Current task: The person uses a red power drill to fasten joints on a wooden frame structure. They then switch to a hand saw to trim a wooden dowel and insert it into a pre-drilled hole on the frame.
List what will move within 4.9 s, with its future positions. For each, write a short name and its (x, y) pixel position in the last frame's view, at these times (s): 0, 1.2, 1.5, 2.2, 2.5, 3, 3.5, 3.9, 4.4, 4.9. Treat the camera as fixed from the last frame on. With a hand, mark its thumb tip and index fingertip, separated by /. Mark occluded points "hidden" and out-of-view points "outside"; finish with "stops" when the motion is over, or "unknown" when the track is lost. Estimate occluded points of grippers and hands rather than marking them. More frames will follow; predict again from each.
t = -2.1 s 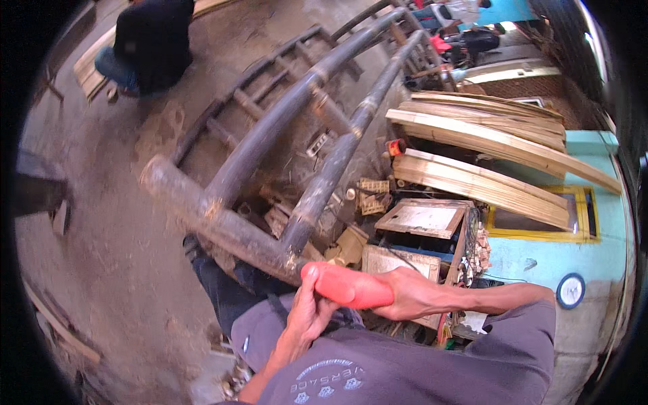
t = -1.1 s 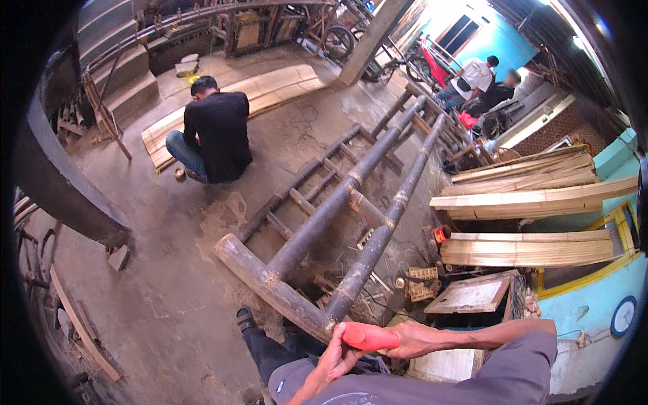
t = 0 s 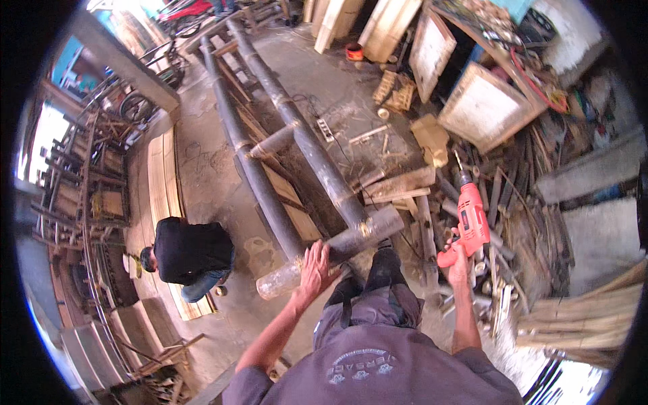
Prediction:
red power drill: (471, 218) (353, 311) (356, 307) (356, 304) (354, 306) (357, 309) (357, 311) (351, 300) (350, 299) (363, 325)
left hand: (341, 270)/(326, 244) (322, 226)/(304, 220) (328, 225)/(306, 226) (335, 228)/(314, 228) (334, 230)/(310, 233) (337, 233)/(313, 234) (335, 235)/(313, 231) (333, 236)/(314, 231) (337, 242)/(317, 233) (342, 243)/(321, 231)
right hand: (454, 246)/(460, 229) (355, 334)/(355, 326) (355, 330)/(355, 322) (356, 327)/(356, 321) (354, 329)/(353, 321) (355, 336)/(360, 321) (357, 337)/(356, 329) (350, 323)/(349, 314) (354, 323)/(354, 315) (363, 348)/(365, 338)

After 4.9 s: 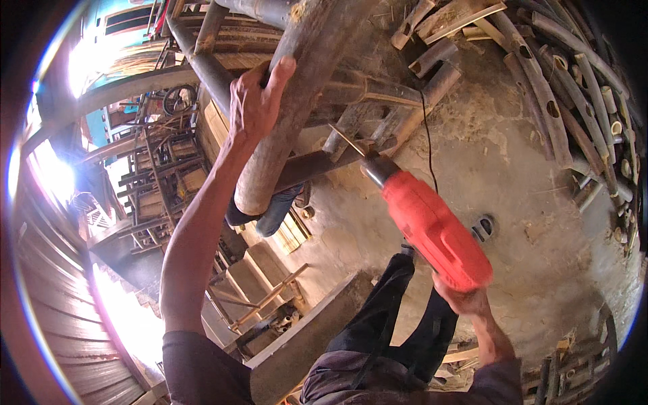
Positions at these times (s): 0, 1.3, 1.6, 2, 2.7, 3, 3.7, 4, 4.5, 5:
red power drill: (433, 228) (340, 255) (338, 250) (337, 250) (333, 263) (332, 259) (325, 258) (316, 250) (377, 288) (526, 238)
left hand: (293, 59)/(279, 67) (228, 162)/(237, 161) (226, 161)/(234, 153) (227, 162)/(235, 170) (229, 168)/(237, 177) (230, 171)/(238, 180) (230, 171)/(237, 182) (228, 172)/(236, 177) (246, 173)/(251, 165) (277, 175)/(265, 158)
right hand: (431, 279)/(438, 257) (349, 286)/(354, 268) (347, 281)/(351, 261) (347, 282)/(347, 257) (340, 302)/(345, 266) (340, 294)/(344, 262) (331, 300)/(338, 262) (328, 284)/(330, 257) (378, 320)/(386, 293) (495, 301)/(505, 273)

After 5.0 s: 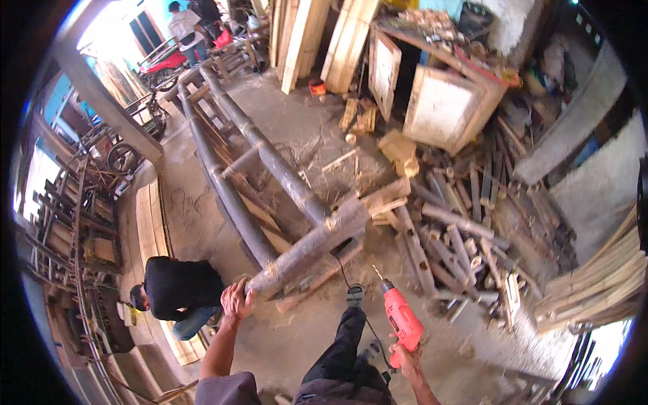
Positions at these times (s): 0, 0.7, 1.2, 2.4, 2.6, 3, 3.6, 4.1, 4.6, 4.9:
red power drill: (402, 317) (519, 91) (536, 34) outside outside outside (300, 95) (304, 125) stops
white power strip: hidden (305, 169) (305, 169) (300, 61) (301, 80) (303, 108) (301, 114) stops
left hand: (254, 292)/(244, 278) (422, 216)/(406, 175) (352, 168)/(350, 173) outside (309, 13)/(309, 12) (277, 82)/(275, 81) (219, 113)/(206, 113) (206, 113)/(191, 114) (210, 116)/(195, 115) (222, 115)/(204, 116)
right hand: (395, 346)/(396, 335) (519, 130)/(514, 116) (540, 61)/(537, 55) outside outside (335, 4)/(336, 5) (313, 96)/(304, 93) (315, 123)/(304, 125) (312, 136)/(309, 135) (302, 138)/(305, 140)

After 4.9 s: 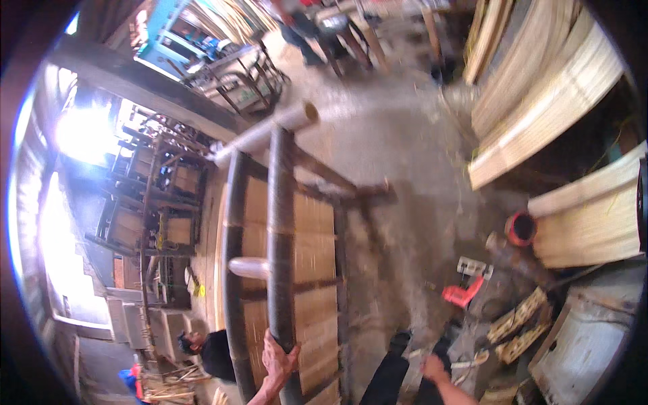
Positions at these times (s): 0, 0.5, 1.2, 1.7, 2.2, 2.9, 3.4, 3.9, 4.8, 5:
left hand: (299, 347)/(267, 331) (320, 337)/(289, 318) (326, 330)/(295, 312) (328, 318)/(296, 298) (329, 335)/(313, 316) (380, 305)/(376, 308) (392, 334)/(385, 338) (385, 350)/(386, 345) (435, 393)/(434, 387) (438, 374)/(434, 371)
right hand: (422, 365)/(425, 364) (459, 366)/(460, 364) (449, 394)/(449, 393) outside outside outside outside unknown

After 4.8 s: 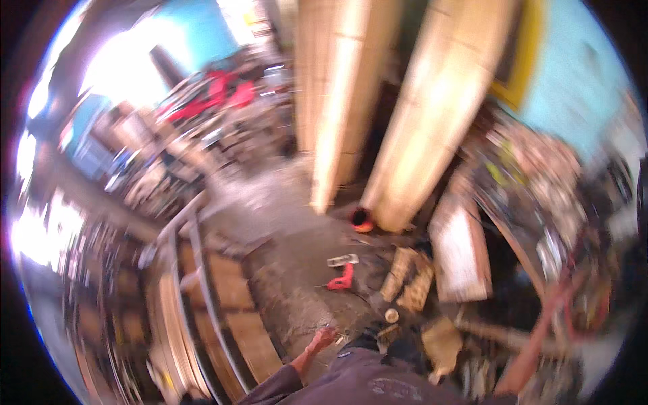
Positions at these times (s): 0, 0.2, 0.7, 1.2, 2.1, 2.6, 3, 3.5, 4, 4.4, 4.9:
machete with dark handle: hidden (531, 310) (458, 404) (459, 402) outside (461, 402) (483, 397) (561, 356) (576, 350) (554, 364) (554, 319)
thin bamboo stick: hidden hidden hidden hidden hidden (567, 298) (563, 330) (566, 313) (519, 329) (530, 248) (536, 254)
left hand: (335, 333)/(335, 332) (334, 324)/(334, 326) (436, 313)/(435, 312) (565, 323)/(569, 319) (568, 294)/(576, 284) (561, 305)/(563, 295) (548, 348)/(546, 350) (561, 337)/(561, 335) (524, 352)/(536, 342) (548, 196)/(551, 195) (538, 209)/(543, 209)
right hand: (562, 279)/(567, 275) (511, 316)/(515, 312) (441, 404)/outside outside outside outside outside (531, 368)/(532, 364) (547, 371)/(542, 364) (526, 376)/(523, 375) (523, 341)/(514, 341)

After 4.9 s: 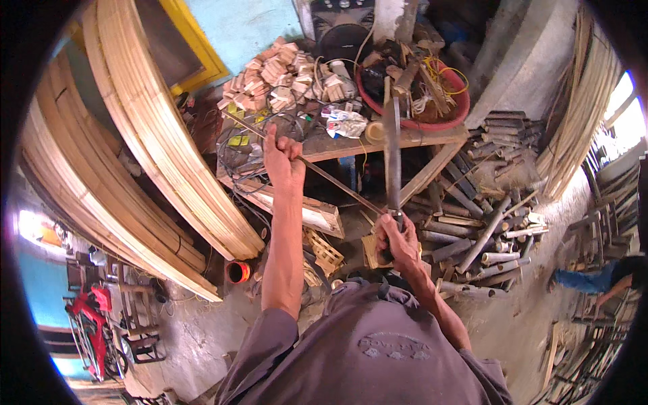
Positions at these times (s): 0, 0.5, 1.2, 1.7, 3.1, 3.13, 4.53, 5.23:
machete with dark handle: (392, 167) (417, 150) (309, 257) (269, 369) (174, 398) (172, 397) (186, 360) (204, 334)
thin bamboo stick: (304, 162) (328, 207) (350, 349) (320, 403) outside outside (189, 374) (221, 362)
left hand: (270, 134)/(276, 127) (335, 206)/(320, 182) (326, 328)/(320, 312) (285, 390)/(287, 377) outside outside (169, 347)/(174, 350) (185, 328)/(195, 329)
right hand: (386, 216)/(384, 221) (424, 194)/(415, 199) (349, 249)/(350, 239) (281, 347)/(275, 338) (172, 386)/(169, 383) (171, 385)/(167, 382) (207, 378)/(209, 374) (294, 368)/(297, 364)

